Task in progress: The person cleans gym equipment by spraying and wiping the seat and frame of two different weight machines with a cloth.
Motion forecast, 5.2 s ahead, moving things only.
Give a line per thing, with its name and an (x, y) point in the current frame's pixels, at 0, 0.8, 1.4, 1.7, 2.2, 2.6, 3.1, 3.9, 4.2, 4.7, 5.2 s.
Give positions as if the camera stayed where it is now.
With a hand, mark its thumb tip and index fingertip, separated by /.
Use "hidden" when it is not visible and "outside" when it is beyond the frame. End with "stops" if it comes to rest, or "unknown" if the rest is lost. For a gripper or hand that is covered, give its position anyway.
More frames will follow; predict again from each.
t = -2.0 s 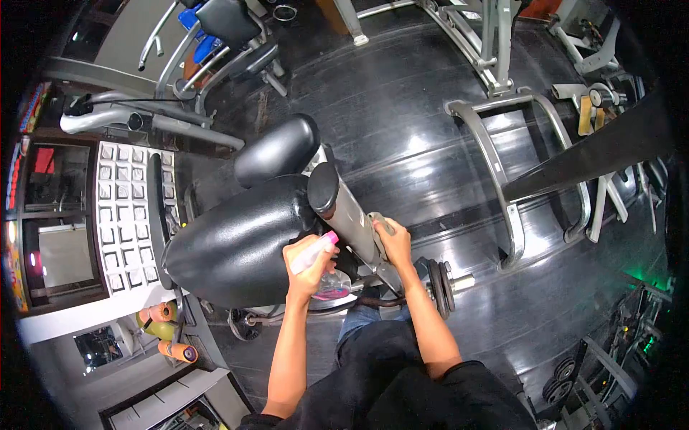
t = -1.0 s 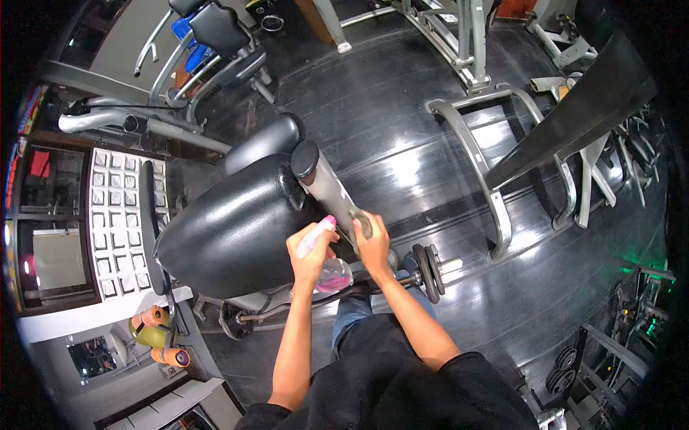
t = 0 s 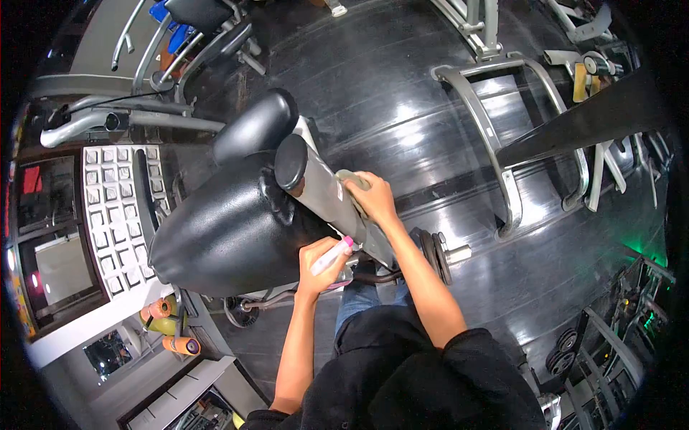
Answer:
clear spray bottle with pink nozzle: (334, 263) (337, 265) (358, 280) (362, 281) (365, 278) (366, 276) (364, 276) (355, 290) (340, 321) (367, 346) (479, 336)
khaki cleaning cloth: (352, 181) (380, 244) (385, 254) (373, 209) (389, 234) (392, 247) (387, 239) (410, 269) (426, 302) (453, 351) (535, 341)
left hand: (346, 244)/(345, 251) (347, 246)/(345, 251) (365, 260)/(362, 267) (369, 265)/(368, 269) (371, 266)/(371, 269) (372, 270)/(370, 270) (371, 271)/(369, 270) (365, 286)/(365, 282) (352, 318)/(352, 314) (389, 344)/(392, 341) (500, 320)/(497, 321)
right hand: (346, 182)/(355, 177) (378, 238)/(384, 231) (381, 247)/(389, 239) (372, 214)/(377, 207) (388, 233)/(393, 228) (391, 245)/(396, 239) (387, 236)/(389, 230) (414, 257)/(407, 251) (435, 293)/(432, 282) (473, 349)/(474, 330) (551, 336)/(551, 317)

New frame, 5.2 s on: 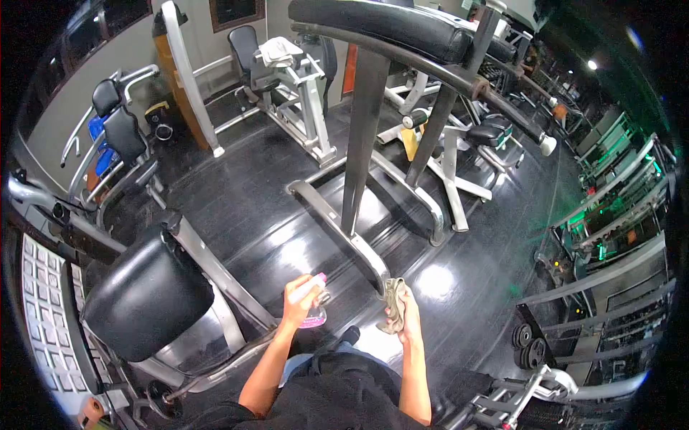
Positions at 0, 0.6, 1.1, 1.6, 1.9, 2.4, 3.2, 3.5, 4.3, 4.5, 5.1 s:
clear spray bottle with pink nozzle: (312, 304) (327, 274) (292, 192) (228, 143) (205, 134) (167, 127) (106, 176) (102, 201) (115, 183) (119, 183) (130, 211)
khaki cleaning cloth: (394, 305) (393, 271) (342, 192) (281, 139) (253, 118) (188, 109) (118, 156) (96, 195) (100, 234) (108, 235) (144, 252)
left hand: (319, 283)/(320, 287) (336, 253)/(336, 254) (296, 175)/(296, 179) (231, 131)/(231, 133) (205, 126)/(205, 127) (162, 125)/(163, 125) (102, 174)/(104, 177) (96, 208)/(99, 207) (115, 191)/(116, 192) (120, 189)/(122, 190) (140, 207)/(139, 210)
right hand: (402, 290)/(395, 281) (392, 254)/(385, 253) (336, 175)/(331, 183) (276, 127)/(271, 136) (247, 110)/(245, 117) (180, 108)/(179, 113) (112, 158)/(113, 164) (91, 201)/(94, 206) (100, 235)/(107, 239) (110, 235)/(117, 237) (148, 243)/(156, 249)

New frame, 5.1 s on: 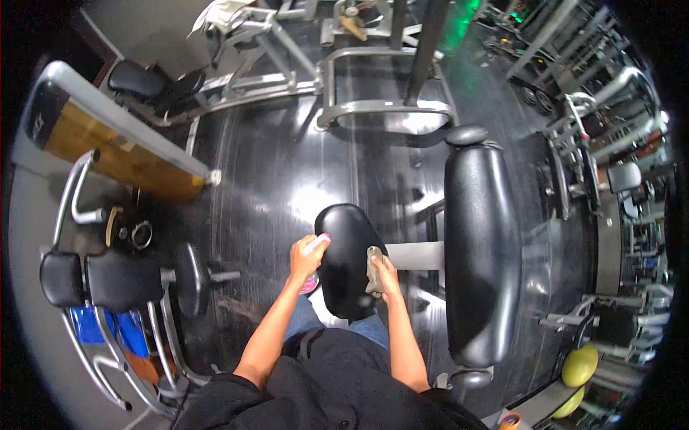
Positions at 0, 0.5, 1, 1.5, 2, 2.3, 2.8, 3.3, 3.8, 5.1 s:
clear spray bottle with pink nozzle: (311, 267) (341, 256) stops
khaki cleaning cloth: (374, 271) (376, 270) (377, 269) (365, 215) (371, 227) (366, 210) (372, 218) (369, 227) (349, 205) (358, 206)
left hand: (327, 237)/(321, 247) (347, 218)/(345, 228) (334, 219)/(342, 228) stops
right hand: (373, 255)/(375, 253) (374, 256)/(375, 254) (376, 255)/(376, 253) (361, 209)/(364, 204) (368, 221)/(372, 218) (362, 204)/(367, 205) (366, 209)/(370, 210) (364, 225)/(368, 220) (347, 205)/(349, 202) (353, 204)/(356, 201)

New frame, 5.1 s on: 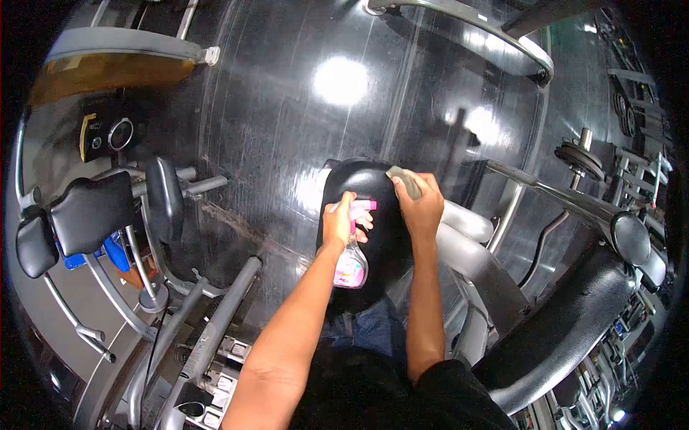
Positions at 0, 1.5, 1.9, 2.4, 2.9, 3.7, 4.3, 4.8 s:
clear spray bottle with pink nozzle: (351, 252) (318, 264) (305, 241) stops
khaki cleaning cloth: (405, 182) (409, 201) (362, 205) (357, 177) (361, 158) (330, 178) (346, 170) (351, 186)
left hand: (353, 189)/(365, 206) (335, 220)/(339, 234) (320, 222)/(314, 222) (329, 226)/(318, 222) stops
right hand: (397, 176)/(405, 168) (402, 197)/(412, 188) (362, 207)/(363, 195) (355, 179)/(359, 167) (355, 159)/(366, 148) (330, 179)/(334, 168) (328, 187)/(331, 176) (350, 195)/(346, 180)

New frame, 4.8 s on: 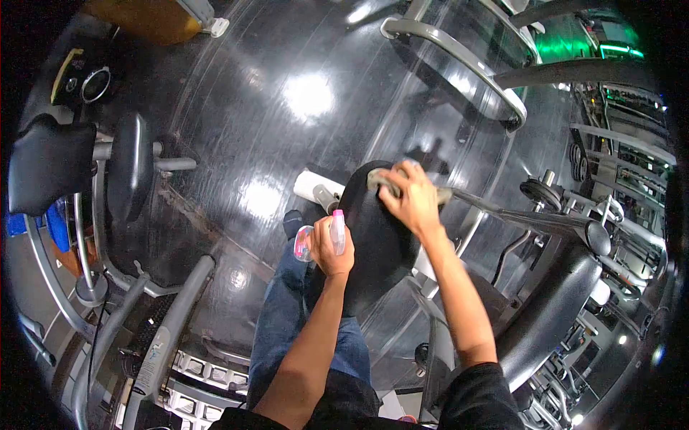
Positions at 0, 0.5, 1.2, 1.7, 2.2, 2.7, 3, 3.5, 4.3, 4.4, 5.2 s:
clear spray bottle with pink nozzle: (317, 239) (315, 240) (308, 238) (316, 237) (322, 234) (322, 256) (350, 271) (341, 300) stops
khaki cleaning cloth: (385, 182) (369, 187) (384, 197) (380, 222) (396, 214) (411, 243) (411, 233) (407, 243) (421, 219) (413, 235) (410, 264)
left hand: (344, 222)/(335, 216) (331, 220)/(321, 216) (317, 219)/(309, 218) (329, 219)/(322, 216) (336, 221)/(329, 215) (369, 243)/(354, 240) (383, 257)/(365, 263) (368, 260)/(367, 267) (364, 259)/(365, 271) stops
right hand: (383, 190)/(381, 175) (368, 191)/(369, 181) (340, 224)/(343, 218) (380, 232)/(378, 216) (394, 221)/(398, 209) (410, 243)/(414, 233) (409, 231)/(414, 222) (405, 241)/(410, 232) (420, 222)/(425, 213) (412, 237)/(418, 229) (414, 250)/(416, 247)

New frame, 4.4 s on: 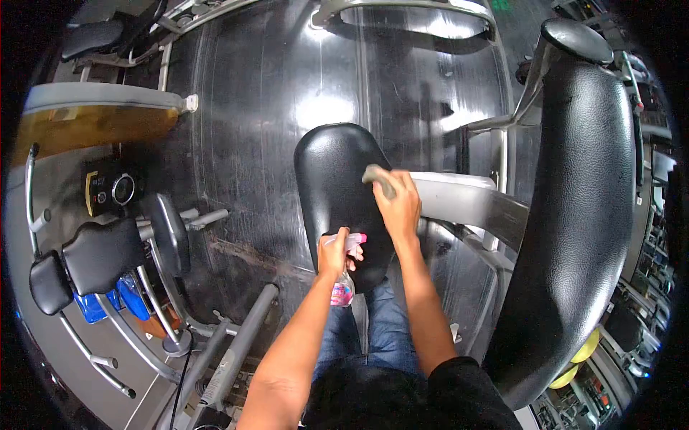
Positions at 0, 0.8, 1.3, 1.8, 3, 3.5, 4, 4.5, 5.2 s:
clear spray bottle with pink nozzle: (342, 276) (342, 276) (342, 275) (341, 275) (340, 281) (340, 287) (304, 312) (292, 322) (291, 332)
khaki cleaning cloth: (379, 180) (415, 214) (405, 189) (413, 203) (395, 242) (397, 237) (382, 234) (366, 221) (319, 240)
left hand: (346, 225)/(360, 239) (344, 225)/(357, 242) (342, 225)/(354, 241) (343, 224)/(355, 241) (353, 235)/(360, 244) (345, 241)/(352, 255) (294, 282)/(307, 281) (286, 298)/(297, 301) (286, 312)/(296, 316)
right hand: (379, 183)/(381, 171) (410, 197)/(418, 194) (402, 180)/(409, 179) (413, 198)/(419, 194) (390, 243)/(398, 233) (392, 233)/(398, 224) (382, 236)/(382, 227) (366, 226)/(364, 216) (321, 247)/(317, 237)

